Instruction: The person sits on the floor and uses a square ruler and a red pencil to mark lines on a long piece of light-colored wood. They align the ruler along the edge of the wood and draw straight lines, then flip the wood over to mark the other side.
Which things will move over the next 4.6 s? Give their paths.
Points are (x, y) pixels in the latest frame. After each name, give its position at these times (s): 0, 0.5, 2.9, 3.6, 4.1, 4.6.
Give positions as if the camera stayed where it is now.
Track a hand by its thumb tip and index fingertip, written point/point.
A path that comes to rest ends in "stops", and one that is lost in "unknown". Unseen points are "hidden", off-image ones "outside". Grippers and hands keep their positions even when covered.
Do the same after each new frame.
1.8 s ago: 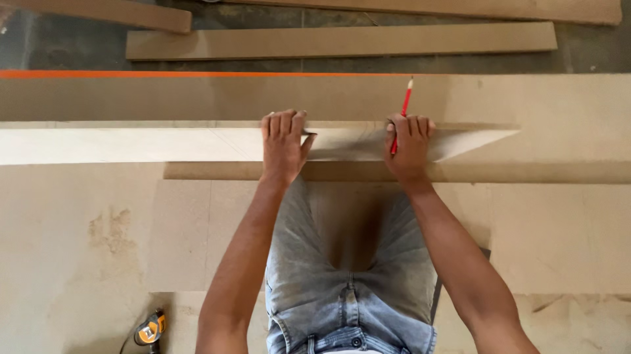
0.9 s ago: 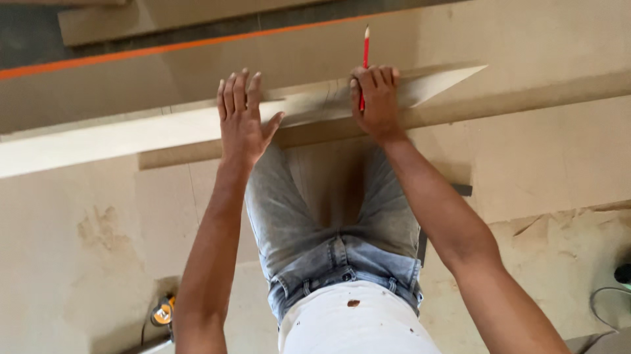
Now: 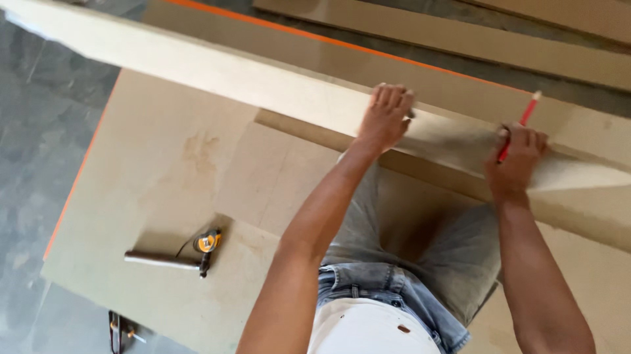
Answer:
long light-colored wooden board: (281, 88) (298, 90) (367, 96) (439, 92) (473, 66) (449, 59)
red pencil: (521, 123) (521, 123) hidden hidden outside (572, 208)
left hand: (409, 121)/(411, 91) (408, 116)/(412, 88) (302, 93)/(303, 100) (341, 46)/(340, 59) (354, 51)/(350, 21) (513, 86)/(519, 51)
right hand: (504, 135)/(501, 132) (488, 134)/(504, 127) unknown

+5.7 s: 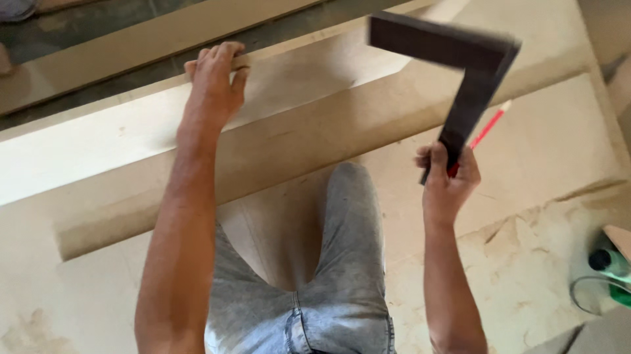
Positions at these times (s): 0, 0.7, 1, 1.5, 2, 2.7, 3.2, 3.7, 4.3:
long light-colored wooden board: (173, 118) (173, 120) (164, 117) (166, 124) (161, 122) (160, 123) stops
red pencil: (481, 136) (329, 105) (342, 100) (339, 92) (324, 78) (319, 76) (317, 74) (319, 66) (316, 73)
dark metal L-shaped square ruler: (473, 63) (283, 59) (275, 56) (274, 54) (272, 51) (271, 50) (270, 50) stops
left hand: (245, 73)/(241, 49) (251, 69)/(227, 52) (247, 67)/(222, 60) (244, 70)/(218, 58) (240, 69)/(222, 59) (241, 69)/(221, 59) (240, 69)/(220, 57) (237, 68)/(216, 58) (238, 67)/(213, 57)
right hand: (437, 145)/(436, 150) (306, 113)/(307, 124) (330, 132)/(329, 109) (349, 127)/(352, 92) (336, 118)/(336, 79) (330, 117)/(332, 78) stops

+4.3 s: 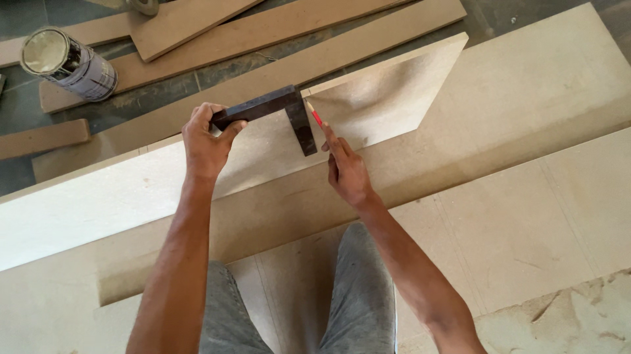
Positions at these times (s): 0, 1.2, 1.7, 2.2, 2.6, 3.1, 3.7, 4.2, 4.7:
long light-colored wooden board: (176, 172) (175, 173) (175, 175) (185, 183) stops
red pencil: (318, 120) (316, 127) (335, 151) (329, 128) (329, 127) (318, 127) (322, 136) (321, 128) (317, 127)
right hand: (335, 157)/(329, 122) (334, 162)/(325, 128) (346, 172)/(342, 152) (343, 153)/(336, 129) (341, 154)/(336, 125) (333, 158)/(324, 125) (336, 167)/(326, 133) (334, 160)/(328, 126) (332, 160)/(323, 125)

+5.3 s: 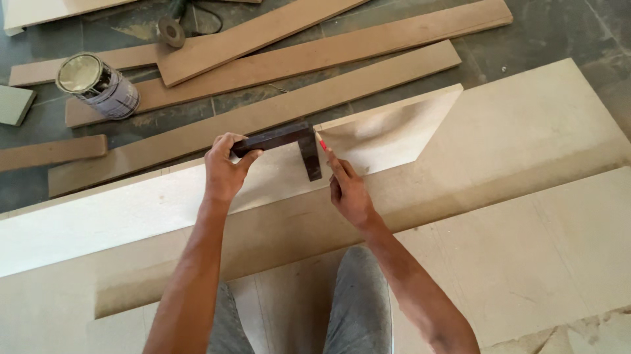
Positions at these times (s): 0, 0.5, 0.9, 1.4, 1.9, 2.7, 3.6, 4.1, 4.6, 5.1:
red pencil: (324, 148) (325, 163) (333, 170) (322, 149) (328, 177) (347, 166) (336, 161) (338, 161) (331, 153) (328, 147)
right hand: (335, 179)/(330, 148) (337, 192)/(331, 164) (342, 196)/(336, 170) (333, 181)/(327, 151) (339, 205)/(335, 176) (356, 193)/(356, 163) (346, 186)/(345, 159) (346, 184)/(346, 158) (342, 180)/(338, 152) (342, 178)/(336, 148)

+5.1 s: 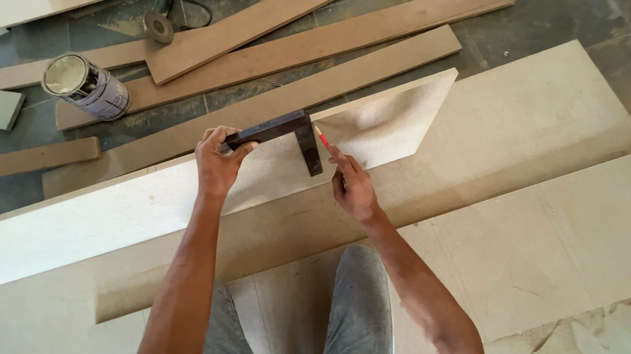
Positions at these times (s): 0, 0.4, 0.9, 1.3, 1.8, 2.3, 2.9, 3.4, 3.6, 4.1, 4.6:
red pencil: (324, 142) (324, 142) (323, 142) (325, 134) (324, 136) (325, 145) (327, 151) (332, 160) (326, 147) (326, 148) (344, 174)
right hand: (340, 173)/(333, 143) (341, 174)/(333, 143) (339, 174)/(331, 144) (340, 170)/(333, 138) (340, 170)/(332, 138) (340, 176)/(333, 146) (341, 184)/(335, 154) (347, 192)/(340, 164) (341, 181)/(334, 150) (339, 180)/(332, 149) (355, 197)/(351, 176)

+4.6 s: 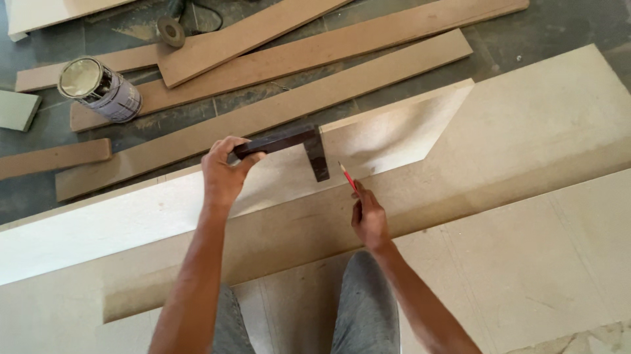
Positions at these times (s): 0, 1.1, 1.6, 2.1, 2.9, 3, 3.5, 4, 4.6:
long light-colored wooden board: (194, 201) (244, 178) (177, 190) (236, 179) (248, 190) (254, 195) (234, 181) (242, 165) (247, 164)
red pencil: (349, 179) (527, 218) (477, 205) (436, 195) (419, 185) (429, 187) (431, 183) (342, 155) (329, 152)
dark metal L-shaped square ruler: (296, 139) (476, 123) (566, 259) (389, 131) (373, 154) (386, 153) (409, 125) (293, 109) (282, 121)
left hand: (263, 155)/(247, 144) (223, 170)/(194, 148) (233, 152)/(209, 142) (228, 162)/(201, 158) (227, 196)/(203, 193) (231, 204)/(207, 203) (232, 180)/(198, 178) (265, 146)/(233, 129) (254, 137)/(224, 128)
right hand: (360, 202)/(356, 181) (488, 211)/(490, 219) (560, 158)/(564, 169) (402, 199)/(407, 210) (389, 192)/(395, 196) (397, 191)/(403, 195) (400, 178)/(405, 185) (316, 159)/(324, 165) (313, 155)/(321, 153)

